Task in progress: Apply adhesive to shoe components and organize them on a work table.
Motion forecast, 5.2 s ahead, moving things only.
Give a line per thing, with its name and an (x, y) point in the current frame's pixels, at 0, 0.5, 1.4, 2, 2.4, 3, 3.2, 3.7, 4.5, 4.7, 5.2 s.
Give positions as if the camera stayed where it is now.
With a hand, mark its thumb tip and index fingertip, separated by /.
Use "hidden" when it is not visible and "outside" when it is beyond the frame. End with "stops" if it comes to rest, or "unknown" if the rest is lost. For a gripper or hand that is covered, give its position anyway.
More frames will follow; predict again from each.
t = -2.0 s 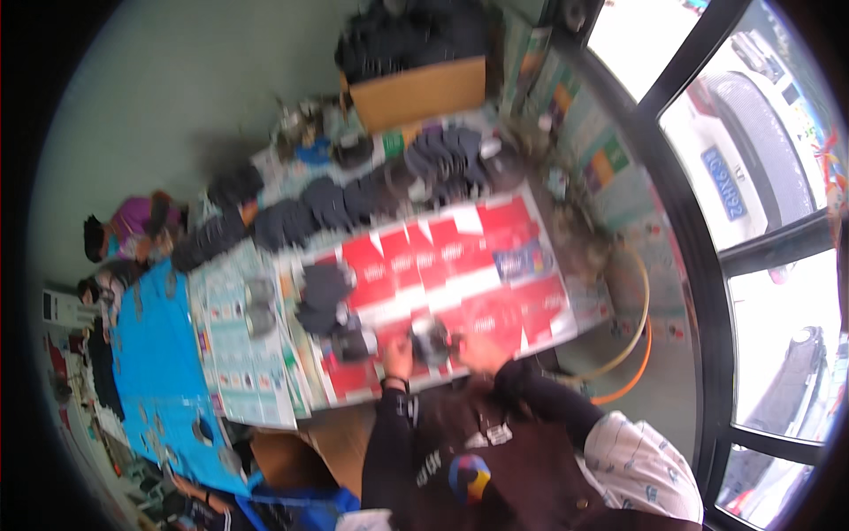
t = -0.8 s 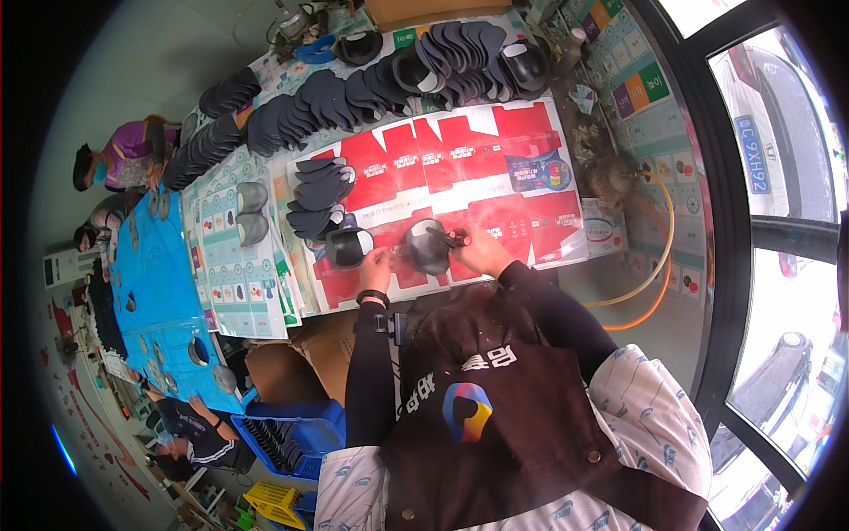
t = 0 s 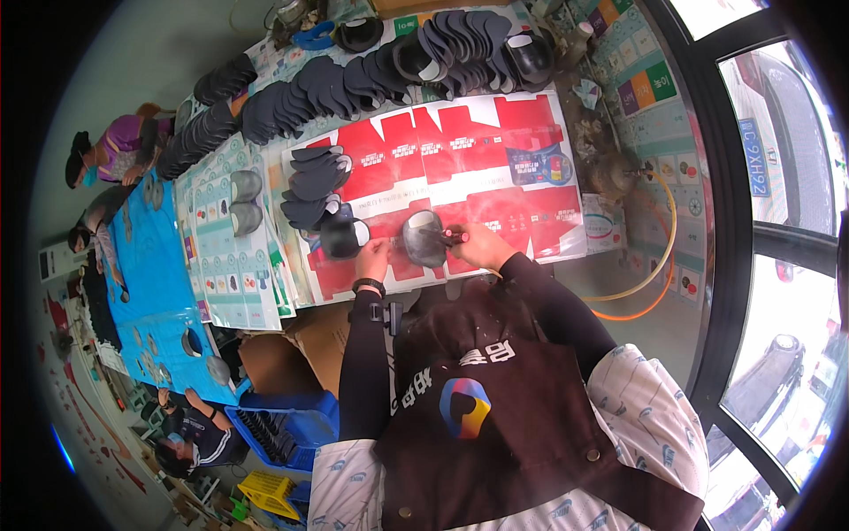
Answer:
black adhesive spray gun: (451, 236) (458, 249) (493, 224) (501, 244) (527, 229) (499, 244) (489, 240) (484, 225) (494, 226) (493, 238) (488, 239)
black shoe toe cap with white patch: (423, 239) (425, 238) (245, 264) (247, 252) stops
black shoe toe cap with white patch: (344, 238) (344, 238) (344, 238) (347, 238) (363, 240) (449, 227) stops
left hand: (385, 240)/(387, 241) (404, 243)/(405, 245) (244, 278)/(245, 280) (348, 247)/(347, 238) (364, 221)/(362, 220) (439, 231)/(424, 226) (441, 230)/(431, 228) stops
right hand: (455, 248)/(450, 240) (460, 250)/(457, 249) (506, 243)/(491, 233) (500, 258)/(494, 239) (545, 254)/(529, 235) (507, 260)/(503, 241) (494, 249)/(493, 243) (486, 228)/(487, 227) (498, 233)/(494, 227) (499, 238)/(498, 234) (493, 243)/(488, 230)

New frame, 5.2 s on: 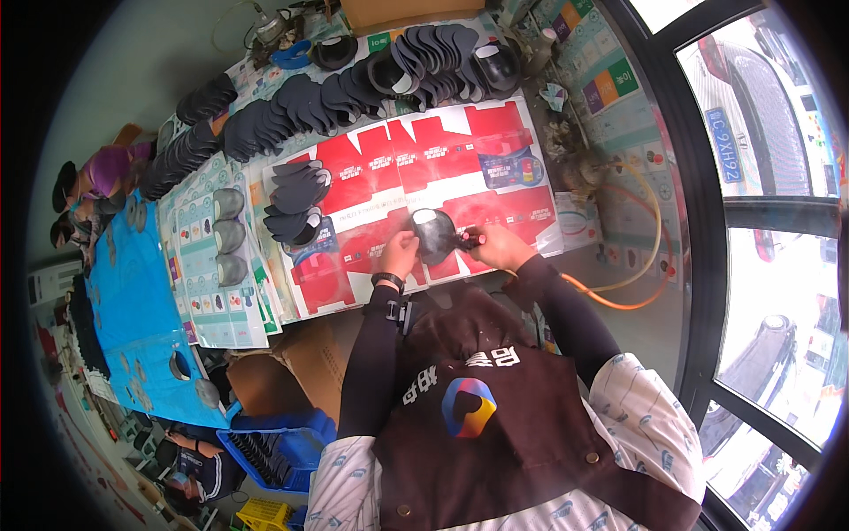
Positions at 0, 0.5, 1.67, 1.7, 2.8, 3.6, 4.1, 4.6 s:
black adhesive spray gun: (467, 240) (468, 254) (450, 230) (449, 229) (453, 233) (512, 205) (463, 215) (463, 231)
black shoe toe cap with white patch: (432, 235) (434, 234) (427, 235) (427, 235) (427, 235) (342, 249) (245, 303) (235, 302)
left hand: (416, 240)/(414, 235) (420, 239)/(416, 235) (379, 245)/(376, 244) (375, 246)/(372, 245) (382, 242)/(381, 243) (330, 268)/(329, 267) (243, 321)/(238, 318) (298, 250)/(281, 243)
right hand: (473, 244)/(467, 232) (478, 254)/(472, 253) (454, 239)/(454, 230) (453, 241)/(451, 231) (456, 244)/(453, 239) (525, 220)/(510, 210) (474, 236)/(456, 220) (474, 258)/(461, 242)

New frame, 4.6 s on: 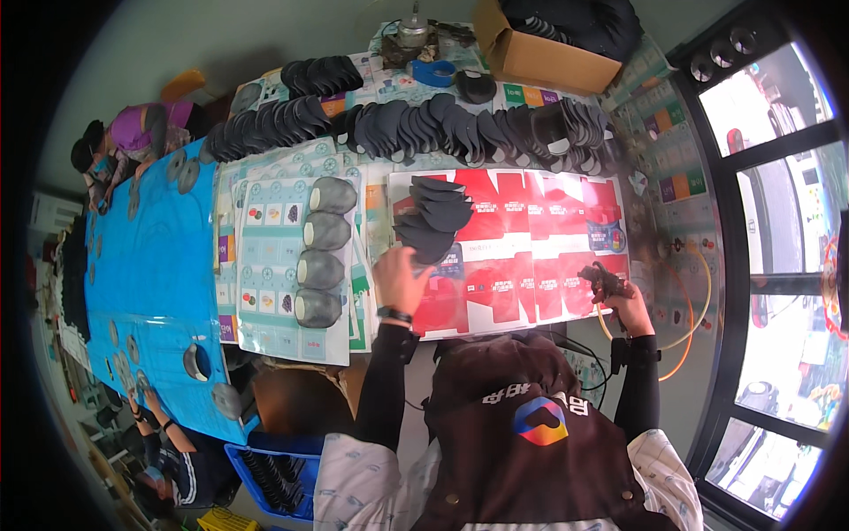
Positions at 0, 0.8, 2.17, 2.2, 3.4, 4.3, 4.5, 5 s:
black adhesive spray gun: (604, 281) (607, 282) (582, 264) (581, 268) (577, 283) (573, 282) (565, 273) (567, 257)
black shoe toe cap with white patch: (424, 250) (496, 298) (531, 273) (531, 273) (534, 272) (539, 271) (541, 270) (546, 269)
left hand: (424, 269)/(411, 257) (483, 296)/(476, 291) (513, 268)/(505, 264) (513, 269)/(505, 265) (510, 269)/(502, 266) (514, 273)/(500, 265) (512, 273)/(499, 264) (469, 285)/(461, 284)
right hand: (610, 302)/(599, 289) (607, 295)/(603, 285) (586, 266)/(583, 270) (587, 268)/(584, 271) (580, 286)/(574, 288) (577, 296)/(572, 291) (571, 284)/(564, 274) (573, 268)/(567, 267)

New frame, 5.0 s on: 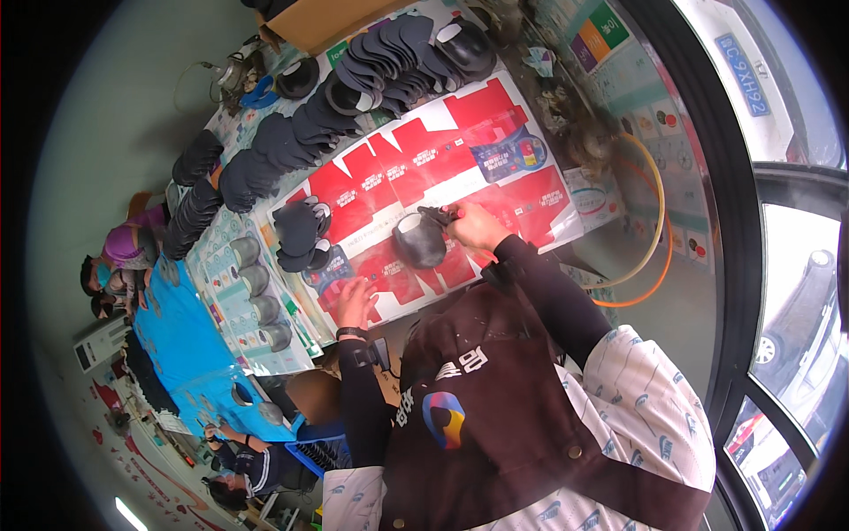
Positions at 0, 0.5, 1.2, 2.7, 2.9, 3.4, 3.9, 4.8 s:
black adhesive spray gun: (439, 216) (443, 221) (450, 242) (440, 240) (442, 247) (447, 271) (445, 266) (499, 221)
black shoe toe cap with white patch: (419, 240) (419, 240) (419, 240) (232, 333) (226, 312) (233, 254) (221, 265) (221, 265)
left hand: (362, 279)/(362, 277) (360, 274)/(363, 272) (380, 258)/(382, 259) (243, 350)/(239, 340) (230, 331)/(230, 323) (233, 269)/(234, 266) (240, 248)/(234, 249) (312, 262)/(309, 260)
right hand: (449, 229)/(448, 225) (448, 237)/(439, 226) (456, 249)/(451, 244) (458, 266)/(438, 240) (461, 274)/(443, 249) (460, 294)/(449, 279) (455, 292)/(444, 268) (516, 244)/(497, 219)

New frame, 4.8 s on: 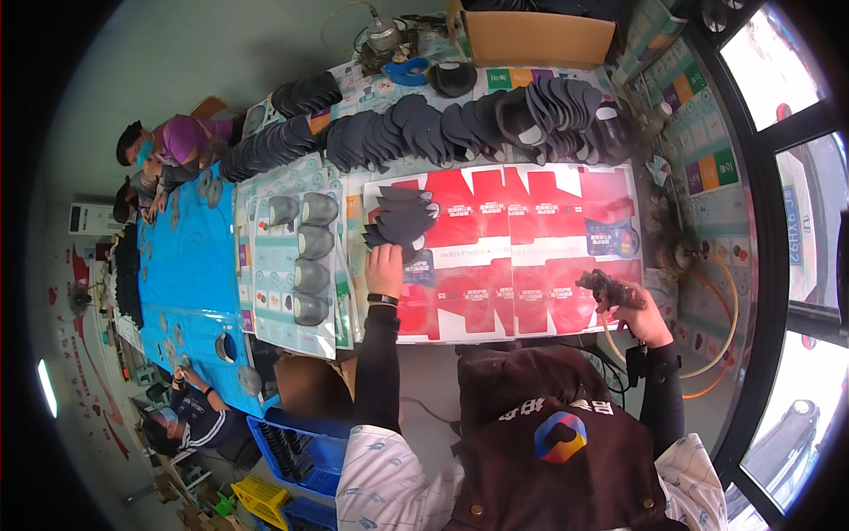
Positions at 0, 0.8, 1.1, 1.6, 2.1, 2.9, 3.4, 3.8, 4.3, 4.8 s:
black adhesive spray gun: (609, 289) (550, 295) (546, 285) (536, 284) (531, 290) (542, 285) (538, 294) (537, 303) (546, 291) (534, 290)
black shoe toe cap with white patch: (394, 244) (500, 285) stops
left hand: (400, 254)/(398, 250) (487, 290)/(476, 273) (485, 283)/(478, 276) (481, 285)/(476, 279) (484, 282)/(480, 276) (493, 284)/(481, 277) (486, 284)/(478, 277) (489, 284)/(480, 277) (497, 286)/(480, 274) (481, 285)/(467, 272)
right hand: (617, 312)/(606, 286) (558, 307)/(553, 295) (554, 300)/(550, 289) (540, 295)/(539, 288) (538, 290)/(538, 289) (547, 292)/(547, 290) (538, 298)/(537, 294) (544, 314)/(538, 302) (558, 296)/(554, 293) (534, 310)/(532, 290)

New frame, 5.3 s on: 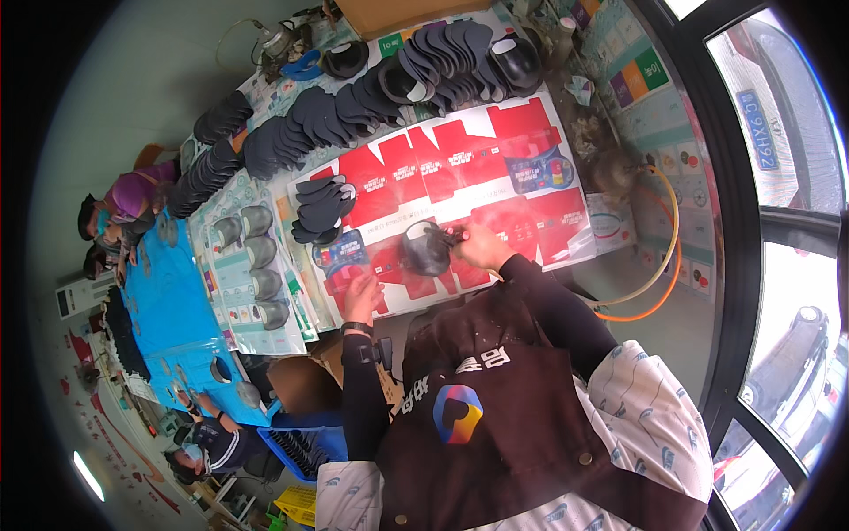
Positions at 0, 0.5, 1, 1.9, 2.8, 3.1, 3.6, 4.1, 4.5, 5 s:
black adhesive spray gun: (447, 238) (450, 240) (453, 255) (504, 223) (463, 260) (488, 277) (519, 232) (529, 234) (502, 223) (480, 219)
black shoe toe cap with white patch: (426, 248) (426, 248) (426, 248) (240, 273) (233, 261) stops
black shoe toe cap with white patch: (317, 234) (317, 234) (317, 234) (317, 234) (316, 229) (308, 229) (370, 277) (421, 245) (454, 225) (457, 226)
left hand: (374, 276)/(371, 272) (370, 280)/(371, 279) (384, 261)/(386, 263) (245, 293)/(245, 290) (323, 246)/(308, 236) (315, 243)/(308, 240) (359, 282)/(356, 268) (405, 244)/(398, 240) (442, 231)/(431, 223) (438, 231)/(433, 225)
right hand: (453, 246)/(448, 238) (455, 250)/(452, 244) (455, 260)/(452, 254) (519, 242)/(503, 230) (471, 287)/(460, 264) (494, 305)/(485, 280) (534, 255)/(516, 234) (537, 253)/(525, 231) (512, 242)/(505, 221) (479, 218)/(482, 219)

